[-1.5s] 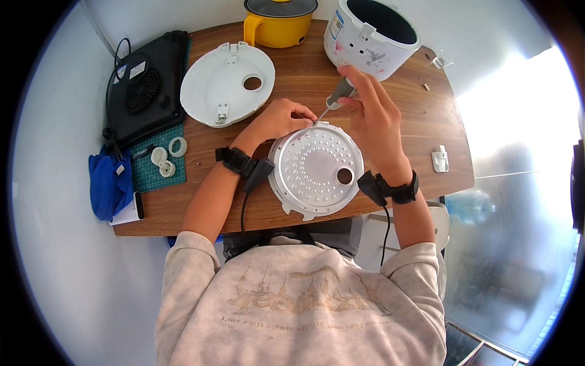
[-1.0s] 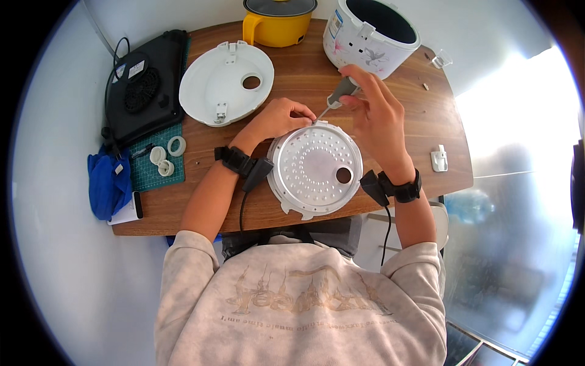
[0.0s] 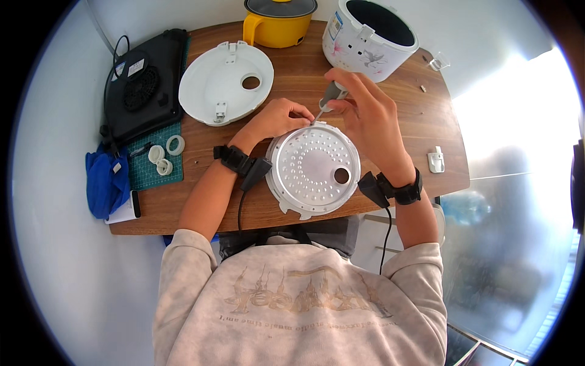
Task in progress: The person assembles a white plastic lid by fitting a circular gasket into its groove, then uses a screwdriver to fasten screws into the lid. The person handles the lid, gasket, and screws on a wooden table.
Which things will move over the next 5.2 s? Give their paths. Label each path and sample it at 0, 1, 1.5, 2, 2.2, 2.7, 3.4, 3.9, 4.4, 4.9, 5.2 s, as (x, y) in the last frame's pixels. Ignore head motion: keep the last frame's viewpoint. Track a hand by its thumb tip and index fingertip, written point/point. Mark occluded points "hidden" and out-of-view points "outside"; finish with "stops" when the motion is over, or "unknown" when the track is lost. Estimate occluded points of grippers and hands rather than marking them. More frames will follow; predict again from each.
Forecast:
right hand: (342, 103)/(330, 78) (347, 108)/(334, 84) (346, 105)/(333, 79) (349, 106)/(337, 83) (346, 105)/(335, 83) (335, 115)/(321, 93) (329, 103)/(311, 76) (334, 104)/(324, 87) (322, 104)/(333, 84) (316, 85)/(344, 86) (305, 80)/(341, 87)

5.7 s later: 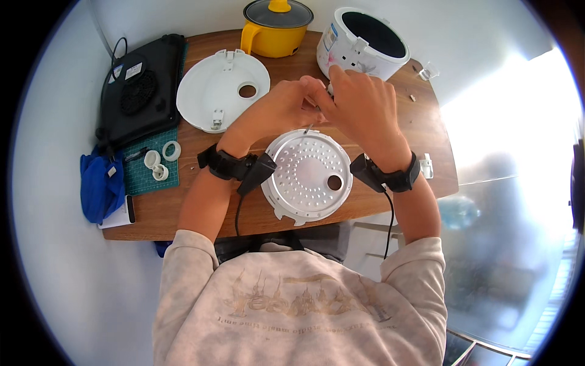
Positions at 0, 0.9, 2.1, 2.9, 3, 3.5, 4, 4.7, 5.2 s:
left hand: (325, 119)/(322, 108) (293, 146)/(290, 131) (282, 148)/(280, 139) stops
right hand: (309, 85)/(340, 92) (338, 99)/(339, 82) (328, 102)/(341, 88) (333, 100)/(328, 84) (336, 99)/(332, 84) (320, 91)/(340, 88) (340, 101)/(341, 86) (325, 104)/(330, 90) (331, 102)/(340, 92)

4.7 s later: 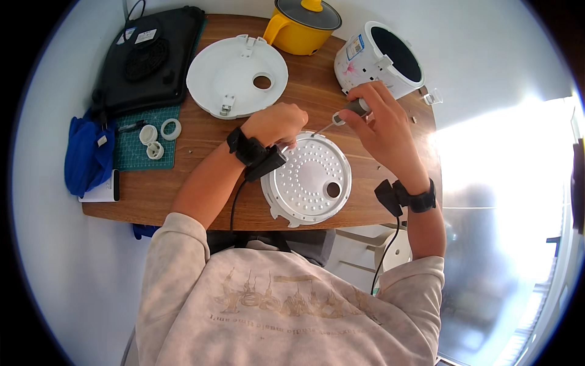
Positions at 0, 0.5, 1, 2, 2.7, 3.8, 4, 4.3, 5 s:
small metal screw: (313, 135) (314, 136) (314, 136) (314, 136) (316, 135) (326, 139) stops
left hand: (288, 148)/(287, 135) (288, 148)/(287, 136) (288, 148)/(287, 137) (287, 148)/(287, 134) (290, 147)/(287, 135) (270, 202)/(292, 178) (266, 203)/(287, 186) (272, 207)/(291, 192) (293, 215)/(300, 200)
right hand: (346, 113)/(353, 100) (352, 112)/(361, 104) (346, 101)/(360, 97) (354, 113)/(364, 100) (331, 114)/(328, 117) (334, 101)/(338, 120) (338, 97)/(345, 119) (337, 94)/(343, 117) (335, 86)/(339, 113)

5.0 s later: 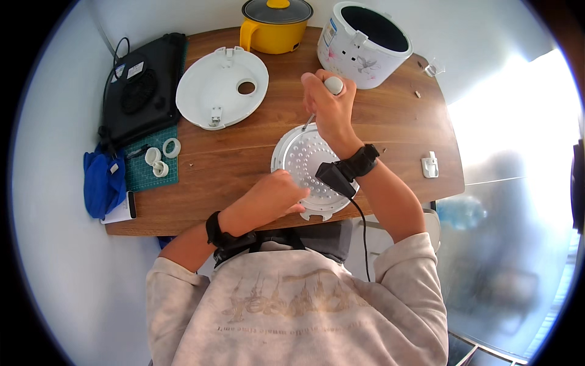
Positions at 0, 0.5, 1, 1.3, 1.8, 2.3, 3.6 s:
gray and white screwdriver: (319, 107) (317, 102) (318, 102) (314, 105) (361, 102) (393, 137) (361, 183)
round lid with dimpled metal plate: (314, 170) (316, 167) (317, 167) (313, 167) (299, 163) (299, 163) (296, 156)
left hand: (299, 211)/(303, 195) (309, 209)/(309, 194) (309, 209)/(308, 199) (299, 205)/(303, 197) (254, 188)/(256, 176) (194, 169)/(192, 161) (265, 184)/(266, 180)
right hand: (305, 75)/(316, 100) (307, 66)/(317, 92) (312, 63)/(317, 88) (304, 67)/(309, 88) (381, 64)/(383, 84) (417, 101)/(419, 122) (332, 183)/(333, 173)

